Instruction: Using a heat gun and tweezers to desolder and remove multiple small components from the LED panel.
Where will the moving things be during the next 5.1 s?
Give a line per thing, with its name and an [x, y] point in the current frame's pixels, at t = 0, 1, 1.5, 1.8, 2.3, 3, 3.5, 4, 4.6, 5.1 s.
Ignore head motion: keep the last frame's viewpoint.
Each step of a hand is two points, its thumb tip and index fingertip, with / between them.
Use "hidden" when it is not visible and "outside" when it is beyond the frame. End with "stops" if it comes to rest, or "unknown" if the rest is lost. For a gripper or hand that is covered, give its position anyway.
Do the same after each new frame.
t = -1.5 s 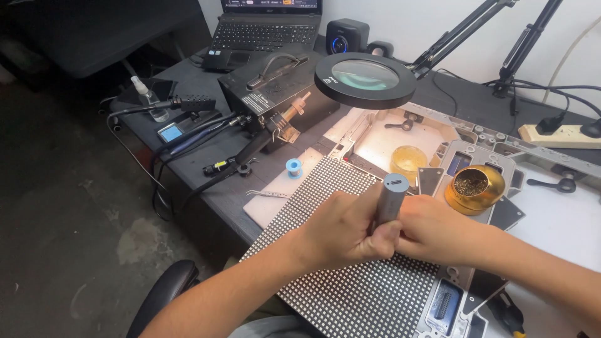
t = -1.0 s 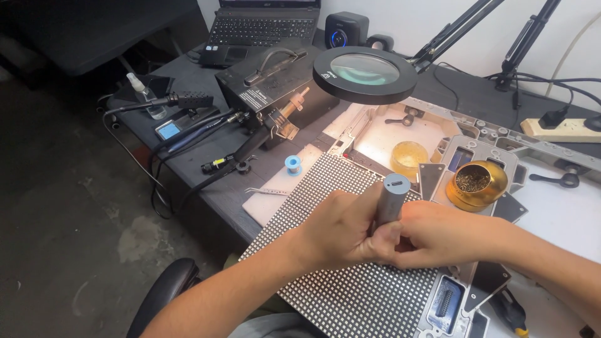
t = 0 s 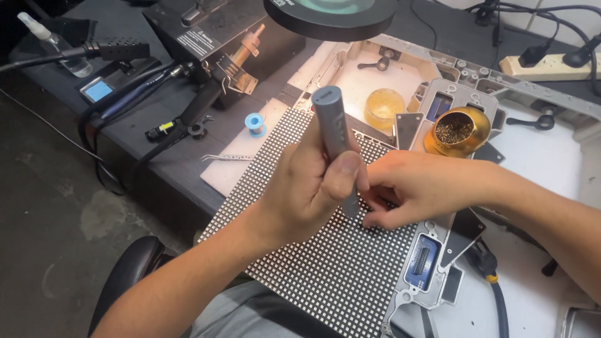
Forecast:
gray electric screwdriver: [340, 150] [308, 147] [94, 140] [32, 163] [97, 182] [96, 177] [104, 190] [96, 188] [177, 150] [314, 143]
left hand: [353, 159]/[361, 164] [323, 162]/[326, 151] [114, 137]/[158, 163] [22, 147]/[54, 147] [101, 178]/[129, 188] [104, 178]/[127, 172] [113, 191]/[137, 185] [103, 187]/[130, 182] [198, 164]/[216, 144] [330, 158]/[311, 140]
right hand: [365, 225]/[387, 206] [344, 208]/[335, 194] [338, 196]/[343, 194] [342, 161]/[343, 156] outside [218, 6]/[232, 1] [219, 13]/outside [169, 65]/[176, 61] [335, 170]/[322, 156] [330, 184]/[333, 177]

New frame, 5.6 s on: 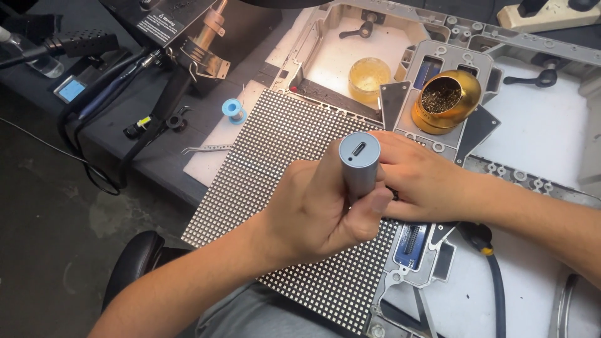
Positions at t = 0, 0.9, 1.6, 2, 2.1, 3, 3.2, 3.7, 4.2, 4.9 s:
gray electric screwdriver: [361, 178] [396, 178] [387, 170] [388, 175] [388, 175] [383, 167] [378, 163] [346, 149] [373, 182] [422, 209]
left hand: [381, 197]/[364, 169] [405, 211]/[386, 172] [397, 199]/[372, 174] [398, 204]/[375, 172] [398, 204]/[376, 170] [400, 200]/[371, 180] [395, 194]/[374, 167] [370, 163]/[367, 147] [405, 200]/[407, 206] [440, 228]/[410, 207]
right hand: [363, 198]/[369, 190] [368, 228]/[351, 203] [380, 213]/[394, 214] [385, 213]/[388, 211] [383, 212]/[380, 213] [386, 213]/[393, 215] [376, 216]/[390, 217] [370, 215]/[355, 197] [372, 196]/[357, 182] [369, 194]/[363, 189]

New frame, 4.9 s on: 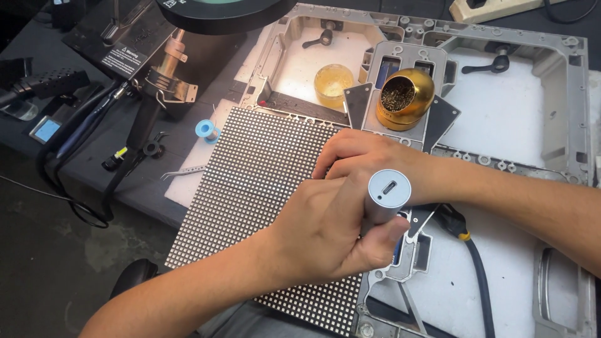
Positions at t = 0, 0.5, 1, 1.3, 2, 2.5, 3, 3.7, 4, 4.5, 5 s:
gray electric screwdriver: [379, 208] [379, 206] [404, 205] [401, 198] [405, 200] [403, 201] [395, 198] [375, 259] [372, 260] [364, 252] [322, 211]
left hand: [397, 225]/[369, 207] [396, 225]/[366, 204] [412, 229]/[388, 208] [410, 229]/[391, 200] [413, 231]/[388, 204] [411, 233]/[393, 203] [408, 237]/[378, 208] [386, 289]/[375, 232] [385, 280]/[377, 230] [379, 279]/[370, 222] [352, 238]/[357, 219]
right hand: [334, 198]/[329, 194] [331, 197]/[327, 194] [338, 196]/[323, 193] [335, 182]/[323, 186] [335, 189]/[321, 192] [340, 191]/[321, 190] [345, 204]/[326, 186] [353, 229]/[356, 222] [351, 225]/[350, 215] [352, 222]/[348, 214] [349, 205]/[353, 196]

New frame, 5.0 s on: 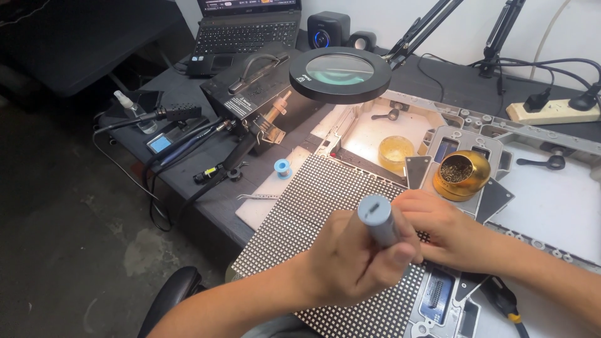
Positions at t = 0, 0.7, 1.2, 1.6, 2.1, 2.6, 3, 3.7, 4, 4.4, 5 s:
gray electric screwdriver: [384, 230] [371, 276] [385, 286] [392, 287] [434, 309] [434, 284] [434, 286] [434, 289] [427, 289] [357, 239] [365, 237]
left hand: [408, 249]/[408, 246] [390, 283]/[387, 269] [412, 297]/[409, 279] [421, 301]/[415, 279] [444, 324]/[445, 300] [443, 307]/[419, 291] [446, 310]/[423, 290] [444, 310]/[421, 293] [448, 322]/[443, 287] [386, 249]/[380, 227] [398, 249]/[396, 227]
right hand: [396, 244]/[399, 241] [393, 231]/[395, 228] [391, 230]/[393, 229] [391, 230]/[393, 229] [390, 234]/[393, 230] [401, 248]/[399, 251] [403, 269]/[401, 265] [408, 264]/[403, 267] [412, 264]/[400, 262] [401, 261]/[391, 254] [399, 256]/[394, 249]

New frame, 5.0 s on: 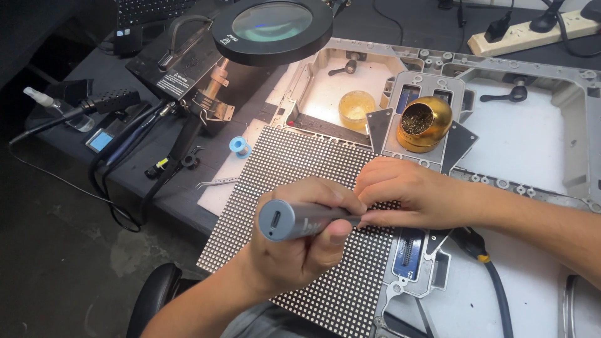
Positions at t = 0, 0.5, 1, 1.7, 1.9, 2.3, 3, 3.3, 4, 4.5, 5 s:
gray electric screwdriver: [310, 221] [212, 290] [166, 326] outside [171, 332] [169, 332] [175, 325] [169, 333] [254, 280] [291, 265] [291, 259]
left hand: [346, 230]/[347, 201] [255, 291]/[247, 245] outside outside/[211, 317] outside outside [162, 337]/outside outside [265, 288]/[266, 259] [305, 264]/[304, 248] [306, 259]/[302, 243]
right hand: [363, 225]/[358, 218] [357, 220]/[354, 217] [313, 192]/[314, 189] [200, 54]/[209, 56] [209, 60]/[219, 62] [209, 63]/[221, 65] [172, 85]/[172, 87] [251, 182]/[245, 181] [345, 219]/[327, 190] [344, 227]/[324, 189] [343, 227]/[323, 189]

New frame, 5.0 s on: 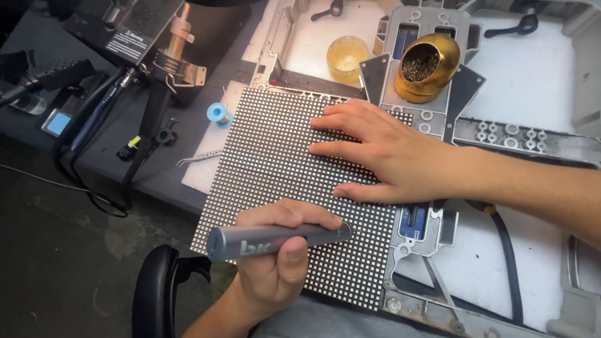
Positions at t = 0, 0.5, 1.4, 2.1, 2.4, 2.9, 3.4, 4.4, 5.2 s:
gray electric screwdriver: [280, 239] [353, 245] [364, 230] [364, 240] [365, 243] [356, 245] [343, 251] [264, 216] [271, 212]
left hand: [297, 238]/[291, 220] [368, 255]/[358, 227] [380, 257]/[353, 227] [378, 267]/[351, 236] [385, 275]/[349, 237] [376, 275]/[348, 233] [367, 284]/[354, 236] [288, 232]/[312, 227] [296, 222]/[307, 214]
right hand: [336, 193]/[310, 153] [351, 259]/[325, 233] [358, 253]/[332, 233] [357, 261]/[331, 232] [364, 267]/[337, 233] [353, 265]/[329, 238] [353, 259]/[331, 245] [343, 240]/[346, 231] [339, 221]/[342, 217]

